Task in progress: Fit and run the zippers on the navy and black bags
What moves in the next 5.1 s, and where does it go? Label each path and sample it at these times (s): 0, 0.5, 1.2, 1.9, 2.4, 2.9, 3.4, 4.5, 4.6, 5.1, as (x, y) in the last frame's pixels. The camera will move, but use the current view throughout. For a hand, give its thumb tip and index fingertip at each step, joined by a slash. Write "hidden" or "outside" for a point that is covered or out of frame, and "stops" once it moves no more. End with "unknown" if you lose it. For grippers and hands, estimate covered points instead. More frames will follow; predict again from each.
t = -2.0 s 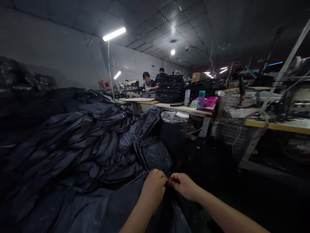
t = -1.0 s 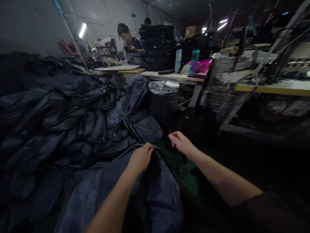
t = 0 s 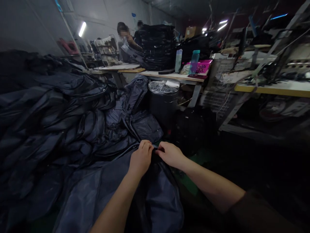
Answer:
black bag with navy lining: (126, 194) (125, 194) (122, 195) (119, 200) (118, 202) (114, 205) (117, 218) (101, 227) outside outside
small thread snips: (161, 149) (164, 149) (166, 153) hidden hidden hidden (180, 206) (146, 157) (144, 169) outside
left hand: (152, 148)/(152, 148) (148, 145)/(149, 146) (149, 152)/(150, 156) (148, 156)/(149, 161) (148, 155)/(149, 160) (121, 154)/(126, 153) (114, 165)/(115, 161) outside/(30, 225) outside/(29, 231) (144, 197)/(137, 197)
right hand: (156, 152)/(160, 153) (157, 152)/(162, 148) (159, 155)/(162, 152) (154, 149)/(157, 149) (152, 152)/(153, 149) unknown

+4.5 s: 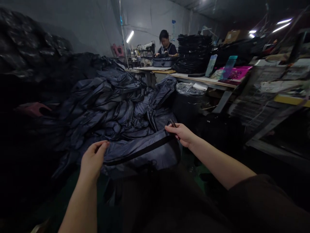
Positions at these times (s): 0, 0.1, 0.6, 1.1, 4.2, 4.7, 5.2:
black bag with navy lining: (140, 154) (139, 155) (138, 167) (146, 162) (146, 156) (146, 154) (148, 156)
small thread snips: (173, 124) (171, 129) (140, 218) (183, 137) (197, 142) (183, 142) (189, 148)
left hand: (108, 143)/(108, 142) (106, 146)/(106, 144) (165, 152)/(160, 152) (175, 167)/(173, 175) (128, 145)/(132, 145) (128, 143)/(130, 148) (123, 149)/(124, 151)
right hand: (165, 127)/(170, 130) (162, 132)/(167, 135) (140, 225)/(137, 220) (176, 138)/(175, 147) (189, 143)/(188, 146) (175, 147)/(171, 143) (183, 151)/(179, 146)

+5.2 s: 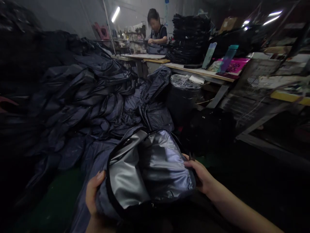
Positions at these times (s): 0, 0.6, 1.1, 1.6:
black bag with navy lining: (140, 176) (139, 180) (137, 184) (128, 190)
left hand: (103, 173)/(106, 175) (104, 180)/(109, 177) (107, 185)/(113, 182) (150, 185)/(151, 178)
right hand: (184, 164)/(178, 154) (187, 155)/(181, 154) (188, 157)/(179, 156) (176, 172)/(169, 157)

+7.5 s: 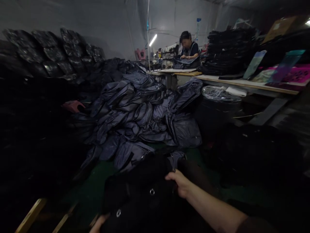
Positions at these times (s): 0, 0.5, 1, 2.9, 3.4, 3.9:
black bag with navy lining: (140, 194) (140, 177) (143, 178) (145, 180) (147, 186) (150, 193)
small thread snips: (174, 171) hidden hidden (184, 166) (179, 165) (181, 172)
right hand: (168, 182)/(169, 178) (170, 156)/(180, 166) (175, 148)/(171, 150) (176, 159)/(176, 162) (170, 176)/(167, 166) (174, 189)/(169, 176)

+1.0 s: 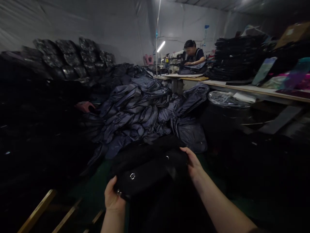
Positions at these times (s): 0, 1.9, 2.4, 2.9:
black bag with navy lining: (148, 176) (150, 178) (152, 183) (154, 189)
left hand: (118, 177)/(119, 169) (114, 171)/(119, 166) (129, 170)/(119, 161) (118, 147)/(116, 149)
right hand: (179, 150)/(175, 152) (180, 161)/(179, 164) (174, 175)/(171, 166) (177, 187)/(172, 176)

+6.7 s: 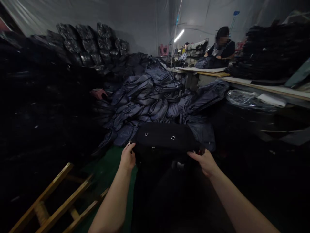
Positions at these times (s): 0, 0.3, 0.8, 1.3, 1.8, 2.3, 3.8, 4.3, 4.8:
black bag with navy lining: (165, 168) (164, 165) (139, 148) (143, 164) (149, 172) (155, 163) (149, 167) (158, 175) (150, 169)
small thread snips: (201, 151) (200, 139) (190, 125) (191, 148) (197, 150) (202, 153) (212, 157) (213, 147) (215, 130)
left hand: (136, 144)/(136, 141) (137, 135)/(141, 132) (98, 112)/(95, 112) (107, 141)/(109, 141) (119, 155)/(122, 149) (116, 147)/(123, 146) (190, 152)/(187, 158) (86, 168)/(88, 175) (154, 110)/(143, 125)
right hand: (189, 153)/(191, 148) (190, 137)/(190, 137) (181, 127)/(182, 129) (181, 148)/(174, 149) (190, 155)/(184, 158) (195, 154)/(192, 154) (200, 167)/(203, 162) unknown

